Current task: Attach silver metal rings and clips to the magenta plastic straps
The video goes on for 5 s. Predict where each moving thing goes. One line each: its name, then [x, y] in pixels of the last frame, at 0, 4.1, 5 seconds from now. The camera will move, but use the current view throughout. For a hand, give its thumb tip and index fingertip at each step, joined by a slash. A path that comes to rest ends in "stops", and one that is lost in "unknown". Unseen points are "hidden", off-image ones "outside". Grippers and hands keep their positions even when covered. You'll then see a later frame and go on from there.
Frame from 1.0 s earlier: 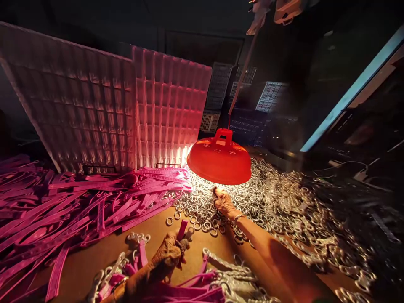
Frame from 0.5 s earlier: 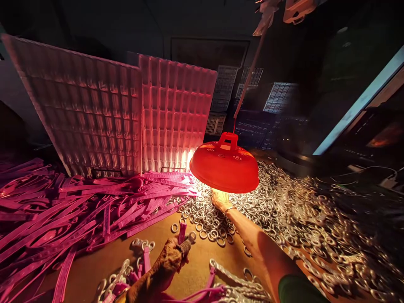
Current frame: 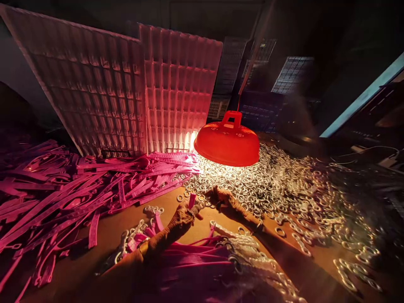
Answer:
left hand: [202, 204]/[201, 205] [218, 290]/outside [213, 299]/outside
right hand: [209, 198]/[208, 199] [214, 301]/outside outside

